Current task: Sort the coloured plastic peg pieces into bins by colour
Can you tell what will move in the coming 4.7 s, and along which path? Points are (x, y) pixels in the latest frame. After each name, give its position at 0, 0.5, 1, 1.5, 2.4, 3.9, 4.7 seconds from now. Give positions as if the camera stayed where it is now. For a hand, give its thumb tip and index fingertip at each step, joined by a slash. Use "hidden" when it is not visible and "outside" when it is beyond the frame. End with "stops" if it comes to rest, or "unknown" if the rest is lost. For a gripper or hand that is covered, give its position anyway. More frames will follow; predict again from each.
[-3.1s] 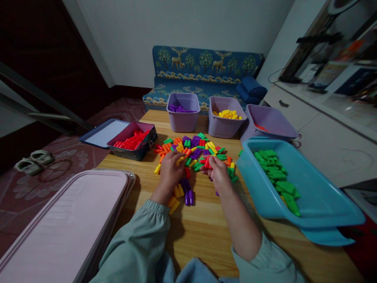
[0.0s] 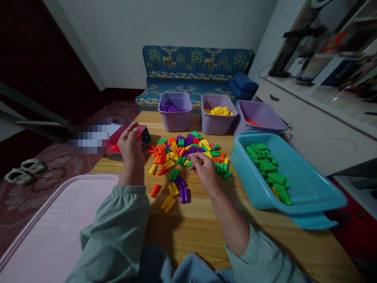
bunch of orange peg pieces: hidden hidden (173, 165) (168, 173) (175, 164) (179, 162) (180, 163)
left hand: (136, 130)/(138, 124) (169, 172)/(167, 157) (175, 169)/(176, 162) (169, 151)/(170, 157) (177, 166)/(177, 158) (164, 150)/(180, 149) (177, 155)/(185, 150)
right hand: (191, 155)/(188, 160) (191, 158)/(189, 160) (190, 160)/(188, 162) (187, 164)/(185, 162) (189, 169)/(184, 168) (185, 158)/(185, 156) (183, 159)/(184, 155)

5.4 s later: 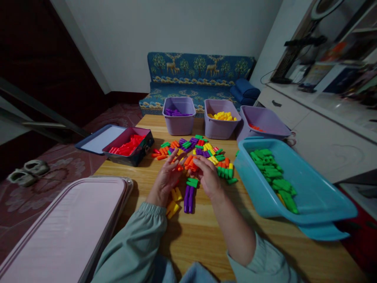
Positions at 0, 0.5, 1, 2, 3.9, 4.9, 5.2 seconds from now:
bunch of orange peg pieces: (190, 164) (184, 169) (188, 168) (190, 167) hidden hidden hidden
bunch of green peg pieces: hidden hidden hidden hidden (203, 170) (196, 164) (192, 157)
left hand: (181, 162)/(179, 148) (174, 152)/(186, 149) (187, 160)/(189, 154) (185, 161)/(186, 158) (186, 162)/(187, 159) (191, 170)/(193, 163) (190, 162)/(186, 160)
right hand: (192, 161)/(189, 159) (178, 172)/(181, 164) (185, 165)/(186, 162) (190, 164)/(191, 161) (249, 109)/(246, 107) (197, 169)/(195, 160) (195, 158)/(195, 154)

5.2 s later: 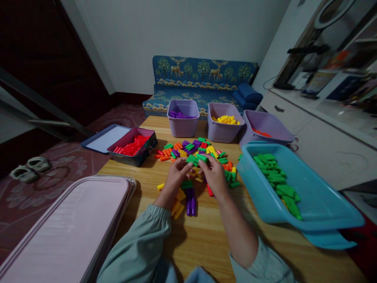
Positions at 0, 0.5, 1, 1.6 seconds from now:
bunch of green peg pieces: (196, 160) (194, 165) (179, 166) (177, 170)
green peg piece: (187, 185) (187, 185) (188, 181) (195, 174)
left hand: (195, 164)/(190, 162) (189, 160)/(188, 168) (178, 163)/(178, 162) (178, 154)/(185, 159)
right hand: (199, 160)/(199, 156) (191, 165)/(187, 164) (187, 186)/(186, 181) (193, 177)/(194, 173)

